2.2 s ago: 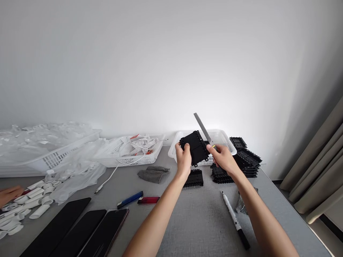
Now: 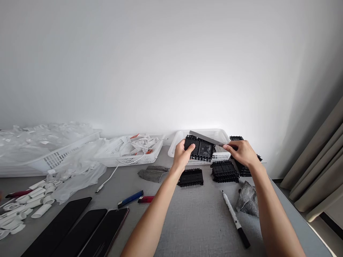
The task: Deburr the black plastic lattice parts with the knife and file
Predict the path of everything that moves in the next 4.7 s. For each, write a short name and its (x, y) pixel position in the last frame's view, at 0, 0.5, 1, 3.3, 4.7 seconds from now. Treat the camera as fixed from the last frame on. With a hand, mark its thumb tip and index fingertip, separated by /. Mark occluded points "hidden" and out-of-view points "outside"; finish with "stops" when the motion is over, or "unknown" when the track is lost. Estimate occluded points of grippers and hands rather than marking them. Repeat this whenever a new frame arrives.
metal file with black and yellow handle: (217, 143) (214, 145) (213, 145) (220, 128) (225, 129)
right hand: (221, 146)/(224, 151) (222, 147)/(223, 151) (222, 148)/(223, 151) (213, 139)/(219, 146) (214, 143)/(222, 144)

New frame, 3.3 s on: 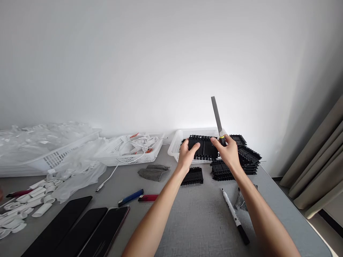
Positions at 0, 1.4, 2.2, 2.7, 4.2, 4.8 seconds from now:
black plastic lattice part: (203, 148) (202, 148) (197, 154) (198, 153) (197, 151) (196, 150)
metal file with black and yellow handle: (220, 127) (224, 128) (213, 132) (205, 142) (204, 141) (208, 138)
right hand: (213, 138)/(219, 145) (214, 142)/(222, 143) (216, 139)/(218, 148) (211, 145)/(218, 156) (209, 144)/(216, 157) (213, 141)/(217, 155)

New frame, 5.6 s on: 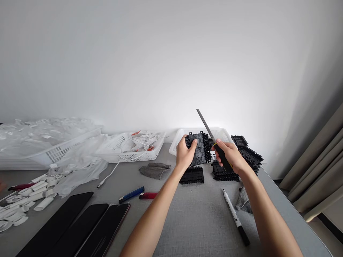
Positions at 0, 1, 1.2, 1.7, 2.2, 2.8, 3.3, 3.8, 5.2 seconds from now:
black plastic lattice part: (197, 149) (198, 149) (198, 149) (198, 149) (199, 150) (198, 148) (198, 148) (204, 150) (202, 148)
metal file with black and yellow handle: (211, 135) (212, 134) (212, 134) (211, 134) (213, 132) (216, 132) (217, 132) (225, 129) (209, 144)
right hand: (215, 139)/(213, 150) (214, 139)/(213, 148) (214, 140)/(212, 148) (214, 139)/(212, 148) (210, 143)/(216, 151) (208, 149)/(217, 149) (209, 151)/(216, 148) (216, 145)/(223, 144) (214, 146)/(218, 153)

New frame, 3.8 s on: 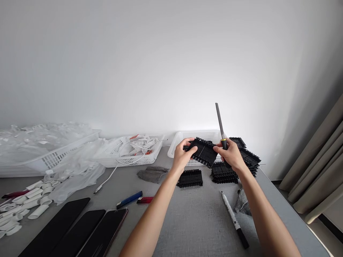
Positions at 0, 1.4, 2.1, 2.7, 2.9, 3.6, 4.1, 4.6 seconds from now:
black plastic lattice part: (202, 152) (200, 150) (198, 151) (197, 151) (198, 152) (196, 151) (193, 147) (203, 151)
metal file with black and yellow handle: (222, 131) (207, 146) (225, 144) (223, 149) (217, 144) (213, 147) (223, 143) (221, 132)
left hand: (197, 147)/(195, 140) (198, 147)/(194, 140) (195, 148)/(192, 142) (194, 147)/(191, 141) (195, 148)/(192, 141) (195, 147)/(190, 139) (191, 145)/(185, 137) (198, 143)/(195, 141)
right hand: (213, 147)/(220, 146) (212, 148)/(216, 155) (229, 147)/(234, 155) (229, 150)/(236, 157) (224, 148)/(232, 157) (221, 150)/(230, 157) (226, 146)/(228, 151) (211, 144)/(219, 149)

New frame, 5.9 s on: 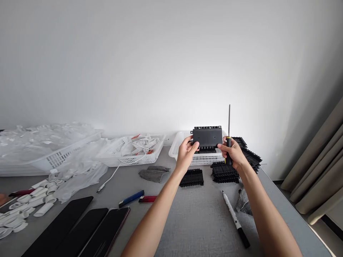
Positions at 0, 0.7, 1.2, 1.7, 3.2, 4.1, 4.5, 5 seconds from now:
black plastic lattice part: (207, 138) (203, 136) (201, 133) (197, 132) (196, 137) (195, 137) (205, 135) (198, 148)
metal file with black and yellow handle: (229, 131) (224, 132) (213, 146) (213, 145) (221, 145) (217, 137) (218, 138) (210, 139)
left hand: (198, 143)/(197, 136) (199, 143)/(197, 138) (197, 143)/(195, 137) (194, 141)/(191, 135) (190, 138)/(188, 139) (202, 145)/(199, 146) (209, 153)/(192, 136) (199, 149)/(191, 142)
right hand: (218, 146)/(224, 142) (228, 137)/(225, 145) (220, 149)/(223, 157) (219, 149)/(222, 156) (228, 148)/(231, 155) (206, 144)/(212, 149) (211, 147)/(214, 147) (208, 150)/(210, 155)

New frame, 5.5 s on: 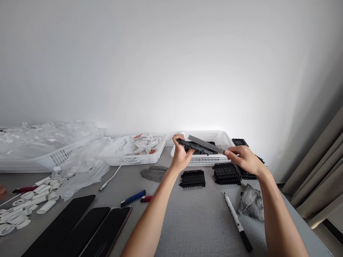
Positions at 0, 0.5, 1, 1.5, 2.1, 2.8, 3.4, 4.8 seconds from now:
black plastic lattice part: (193, 147) (192, 147) (191, 146) (193, 147) (200, 150) (199, 153) (200, 146) (197, 148)
metal file with black and yellow handle: (217, 149) (214, 152) (216, 152) (216, 152) (218, 134) (215, 141) (218, 136) (222, 154)
left hand: (195, 146)/(182, 141) (192, 148)/(181, 142) (193, 147)/(180, 141) (193, 148)/(182, 142) (202, 155)/(192, 146) (196, 152)/(190, 148) (199, 147)/(194, 141) (196, 148)/(192, 146)
right hand: (224, 152)/(233, 162) (222, 155)/(229, 164) (223, 156)/(232, 164) (224, 156)/(233, 164) (210, 152)/(222, 155) (205, 155)/(214, 155) (210, 150)/(219, 153) (230, 160)/(241, 164)

